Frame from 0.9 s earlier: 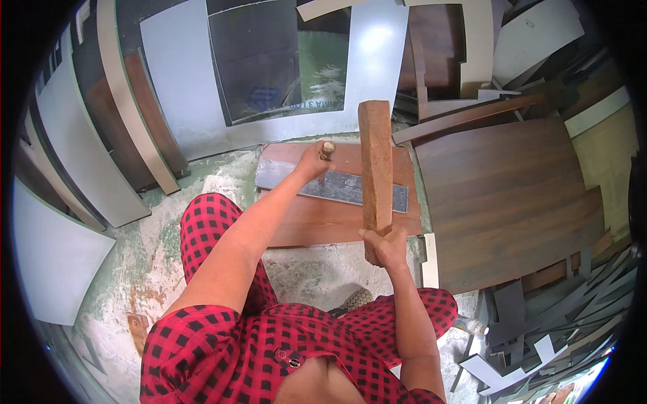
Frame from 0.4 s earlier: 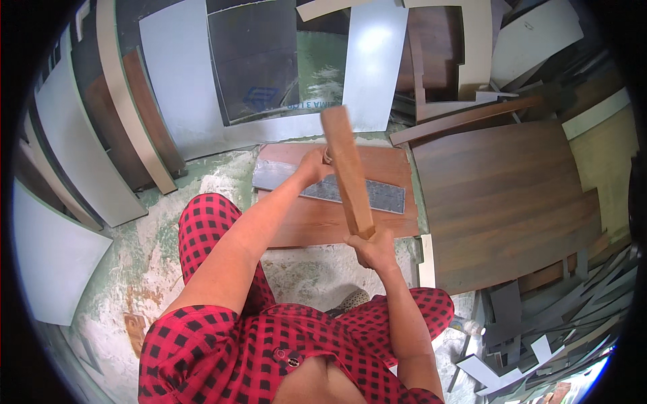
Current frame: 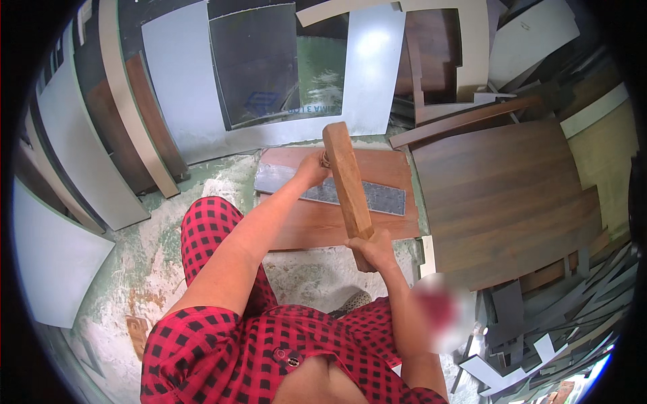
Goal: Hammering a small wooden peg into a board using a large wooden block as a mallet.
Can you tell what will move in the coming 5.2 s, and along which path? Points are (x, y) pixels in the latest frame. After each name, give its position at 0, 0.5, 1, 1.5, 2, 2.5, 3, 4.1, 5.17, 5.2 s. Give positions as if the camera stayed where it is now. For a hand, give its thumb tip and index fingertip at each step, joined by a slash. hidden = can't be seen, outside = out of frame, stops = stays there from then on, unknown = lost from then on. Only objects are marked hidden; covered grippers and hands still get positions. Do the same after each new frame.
long wooden block: (350, 190) (382, 171) (378, 175) (374, 179) (356, 194) (355, 192) (392, 173) (369, 184) (350, 189) (352, 188)
right hand: (350, 242)/(361, 236) (358, 232)/(369, 222) (356, 233)/(370, 216) (362, 235)/(373, 228) (358, 245)/(371, 229) (358, 242)/(369, 238) (367, 232)/(381, 220) (361, 239)/(376, 229) (355, 248)/(369, 232) (357, 247)/(371, 232)

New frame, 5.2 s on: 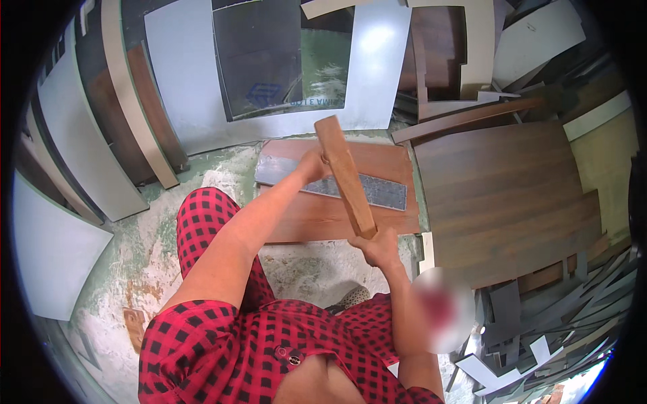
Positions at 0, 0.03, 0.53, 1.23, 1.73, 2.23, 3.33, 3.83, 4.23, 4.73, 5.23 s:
long wooden block: (347, 182) (349, 181) (339, 169) (350, 183) (395, 166) (373, 164) (353, 189) (341, 186) (383, 175) (343, 185) (346, 183)
wooden-handled chisel: (323, 159) (325, 158) (310, 153) (324, 157) (330, 159) (329, 159) (328, 158) (322, 157) stops
left hand: (332, 167)/(330, 160) (332, 169)/(330, 161) (313, 159)/(311, 155) (329, 163)/(328, 157) (334, 169)/(331, 163) (331, 170)/(330, 163) (333, 167)/(332, 161) (332, 167)/(330, 157) (327, 165)/(323, 157) (331, 162)/(327, 157) (335, 168)/(329, 161)
right hand: (352, 242)/(366, 226) (353, 241)/(368, 225) (341, 228)/(356, 214) (351, 239)/(362, 234) (365, 225)/(375, 217) (354, 231)/(368, 212) (354, 236)/(366, 226) (350, 239)/(361, 230) (367, 226)/(375, 220) (349, 239)/(362, 227) (353, 238)/(365, 226)

